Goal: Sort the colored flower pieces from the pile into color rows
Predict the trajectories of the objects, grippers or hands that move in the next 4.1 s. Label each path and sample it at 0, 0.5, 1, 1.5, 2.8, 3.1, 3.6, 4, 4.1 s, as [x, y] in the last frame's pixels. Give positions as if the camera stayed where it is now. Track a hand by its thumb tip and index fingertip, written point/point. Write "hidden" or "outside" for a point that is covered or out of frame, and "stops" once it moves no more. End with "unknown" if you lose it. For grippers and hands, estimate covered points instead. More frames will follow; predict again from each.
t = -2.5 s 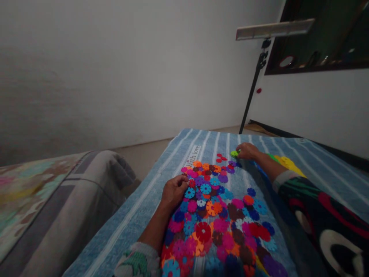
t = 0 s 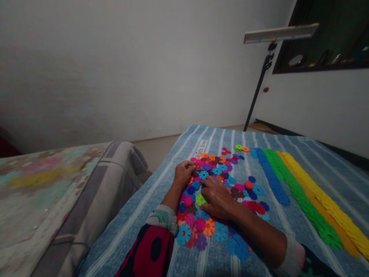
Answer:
lime green flower piece: [201, 199] [224, 162] [236, 146] stops
left hand: [195, 167]/[195, 166] [194, 165]/[193, 165] [195, 166]/[194, 168] [196, 167]/[195, 168] [188, 173]/[187, 171] [192, 184]/[191, 181] [188, 189]/[193, 185] [190, 188]/[193, 183] [192, 187]/[196, 184]
right hand: [201, 207]/[204, 201] [224, 168]/[225, 162] [236, 147]/[239, 146] [210, 178]/[210, 172] [245, 211]/[240, 211] stops

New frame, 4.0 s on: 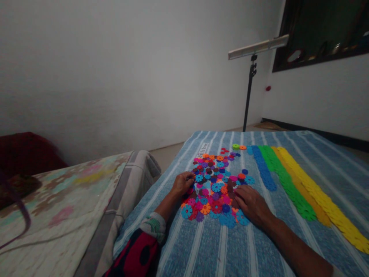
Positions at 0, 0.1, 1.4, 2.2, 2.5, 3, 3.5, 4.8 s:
left hand: [193, 181]/[196, 178] [195, 180]/[198, 178] [226, 188]/[228, 180] [233, 193]/[236, 184] unknown
right hand: [238, 196]/[233, 196] [237, 196]/[233, 196] [234, 194]/[229, 186] [235, 195]/[230, 186] [234, 197]/[229, 184] [237, 193]/[234, 185] [248, 185]/[249, 180] [250, 183]/[253, 177]

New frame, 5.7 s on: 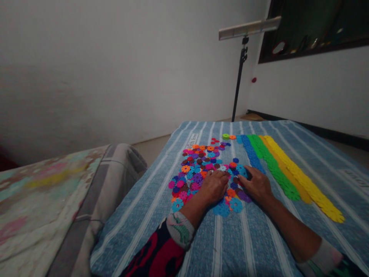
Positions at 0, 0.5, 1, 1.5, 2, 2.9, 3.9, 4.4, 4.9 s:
light blue flower piece: [241, 170] [241, 170] [243, 168] [238, 163] [246, 160] [261, 169] stops
left hand: [228, 185]/[230, 182] [221, 181]/[224, 183] [220, 182]/[222, 185] [218, 179]/[220, 182] [218, 178]/[218, 183] [218, 177]/[219, 182] [218, 178]/[219, 182] [218, 179]/[219, 183] [218, 181]/[219, 185]
right hand: [240, 174]/[242, 168] [240, 174]/[242, 168] [244, 172]/[245, 165] [241, 170]/[236, 163] [248, 165]/[242, 157] [257, 171]/[257, 163] [271, 165]/[268, 163] [243, 178]/[242, 181] [228, 173]/[230, 174]

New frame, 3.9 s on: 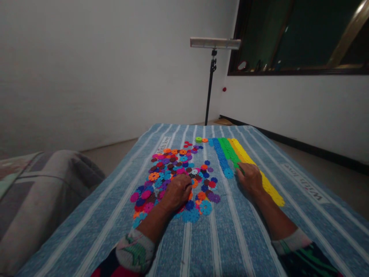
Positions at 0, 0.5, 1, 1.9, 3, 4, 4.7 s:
light blue flower piece: hidden hidden hidden [201, 175] [202, 173] [228, 169] hidden
right hand: [237, 168]/[235, 166] [214, 182]/[214, 186] [200, 179]/[203, 180] [202, 178]/[204, 180] [208, 175]/[203, 172] [232, 167]/[226, 167] [211, 175]/[211, 178]

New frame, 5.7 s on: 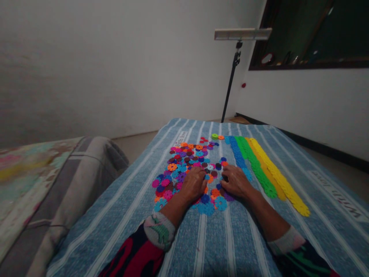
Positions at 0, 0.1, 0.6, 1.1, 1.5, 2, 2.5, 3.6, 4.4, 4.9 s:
small blue flower piece: hidden hidden hidden hidden [208, 180] [210, 179] [210, 177] hidden [225, 140] [227, 140]
right hand: [222, 180]/[224, 181] [223, 180]/[224, 182] [223, 179]/[220, 181] [218, 178]/[214, 178] [214, 180]/[209, 181] [212, 179]/[208, 180] [212, 179]/[207, 179] unknown

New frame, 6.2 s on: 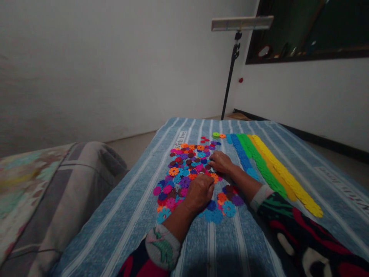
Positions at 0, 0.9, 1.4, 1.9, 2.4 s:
left hand: [212, 185]/[213, 189] [222, 215]/[220, 207] [217, 220]/[217, 212] [219, 206]/[216, 205] [218, 193]/[211, 195]
right hand: [209, 162]/[211, 164] [228, 172]/[229, 175] [228, 173]/[229, 177] [227, 174]/[227, 178] [226, 175]/[226, 178]

